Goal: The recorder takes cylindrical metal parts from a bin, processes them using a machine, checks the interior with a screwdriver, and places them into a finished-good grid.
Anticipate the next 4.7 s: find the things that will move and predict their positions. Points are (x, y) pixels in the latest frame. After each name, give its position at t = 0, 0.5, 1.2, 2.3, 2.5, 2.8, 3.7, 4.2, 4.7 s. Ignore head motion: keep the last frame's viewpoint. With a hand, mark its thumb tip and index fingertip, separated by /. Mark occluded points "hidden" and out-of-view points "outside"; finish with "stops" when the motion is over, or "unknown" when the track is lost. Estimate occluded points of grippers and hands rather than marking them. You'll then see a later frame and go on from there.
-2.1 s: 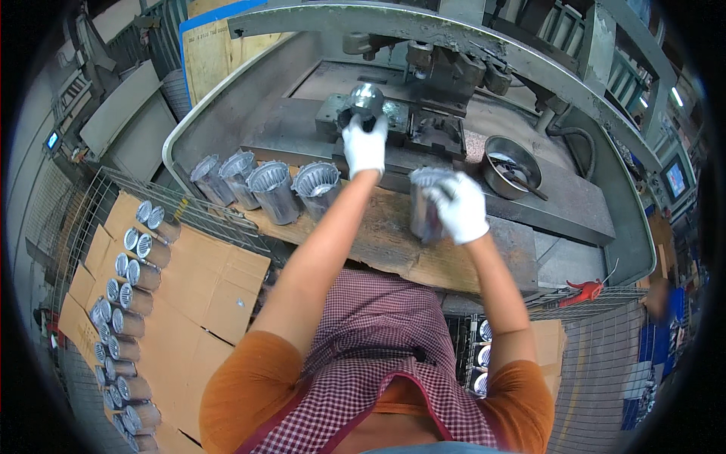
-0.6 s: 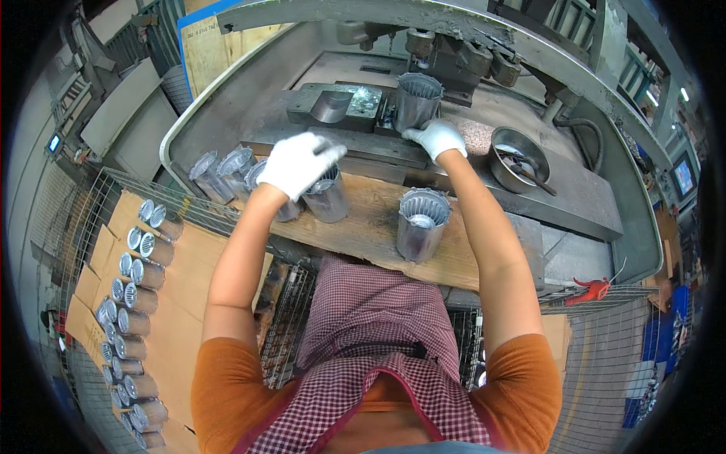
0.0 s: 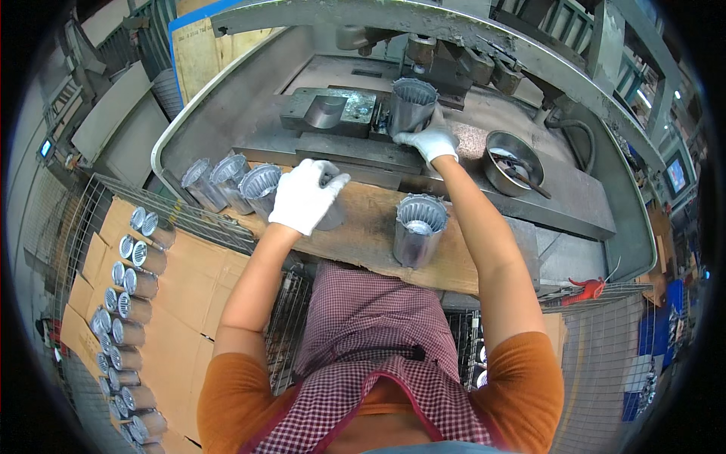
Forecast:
finned metal cylinder: (419, 230) (419, 230) (419, 230) (419, 230) (419, 230) (419, 230) (474, 248) (461, 250) (453, 254)
finned metal cylinder: (326, 197) (319, 190) (333, 182) (311, 112) (314, 111) (313, 111) (336, 116) stops
red air blow gun: (588, 291) (588, 291) (588, 291) (588, 291) (588, 291) (588, 291) (493, 299) (489, 290) (472, 297)
left hand: (346, 182)/(332, 175) (346, 186)/(327, 176) (312, 147)/(316, 147) (345, 113)/(328, 115) (340, 110)/(326, 116) (346, 118)/(325, 115) (467, 269)/(480, 239) (453, 268)/(463, 239) (451, 274)/(454, 245)
right hand: (400, 141)/(432, 105) (401, 135)/(435, 105) (442, 154)/(452, 155) (560, 257)/(562, 257) (561, 255)/(563, 257) (566, 260)/(577, 257) (475, 307)/(472, 310) (474, 298)/(480, 293) (456, 309)/(461, 299)

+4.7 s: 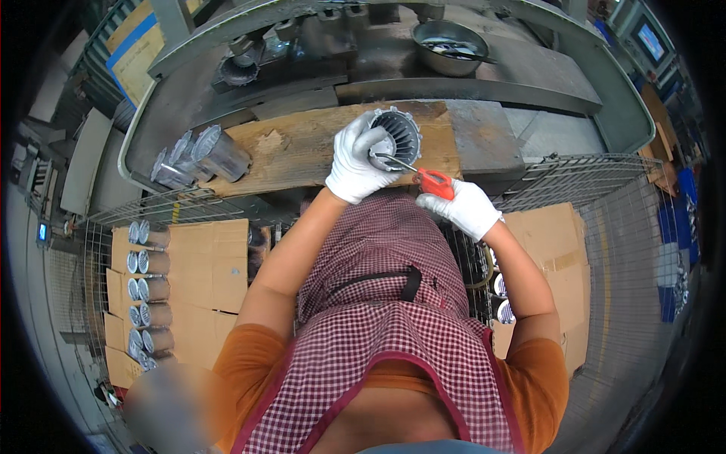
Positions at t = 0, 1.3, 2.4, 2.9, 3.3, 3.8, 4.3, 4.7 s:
finned metal cylinder: (391, 141) (358, 127) (358, 127) (358, 127) (372, 145) (432, 199) (375, 136) (380, 132)
red air blow gun: (436, 184) (581, 158) (581, 158) (581, 158) (581, 158) (581, 158) (585, 156) (461, 173)
left hand: (406, 166)/(385, 129) (315, 134)/(297, 122) (312, 135)/(303, 132) (313, 125)/(296, 110) (381, 179)/(361, 157) (410, 230)/(411, 204) (387, 165)/(365, 146) (395, 161)/(373, 136)
right hand: (420, 201)/(430, 192) (542, 129)/(546, 136) outside (463, 36)/(470, 36) (487, 95)/(508, 75) (473, 176)/(446, 173) (573, 147)/(593, 162) (461, 176)/(468, 171)

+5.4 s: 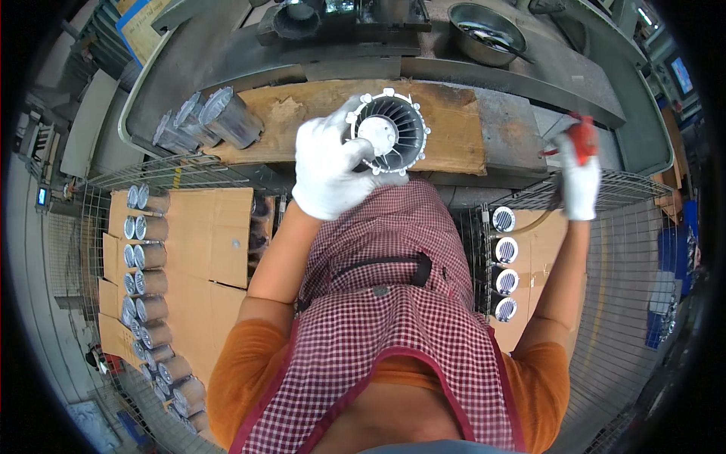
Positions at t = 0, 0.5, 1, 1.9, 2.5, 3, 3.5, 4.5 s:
finned metal cylinder: (386, 134) (410, 176) (501, 233) hidden hidden hidden hidden hidden
finned metal cylinder: (231, 118) (231, 118) (231, 118) (231, 118) (231, 118) (250, 107) (287, 95) (287, 95)
red air blow gun: (582, 138) (600, 184) stops
left hand: (395, 179)/(372, 154) (414, 254)/(386, 192) (451, 228)/(457, 147) (396, 136)/(386, 110) (388, 127)/(372, 106) (258, 89)/(249, 96) (375, 103)/(364, 79) (380, 117)/(369, 98)
right hand: (561, 138)/(566, 132) (597, 175)/(618, 191) (531, 241)/(511, 223) (524, 303)/(537, 305) (564, 129)/(571, 135) (572, 119)/(580, 124) (573, 117)/(578, 122) (578, 116)/(585, 123)

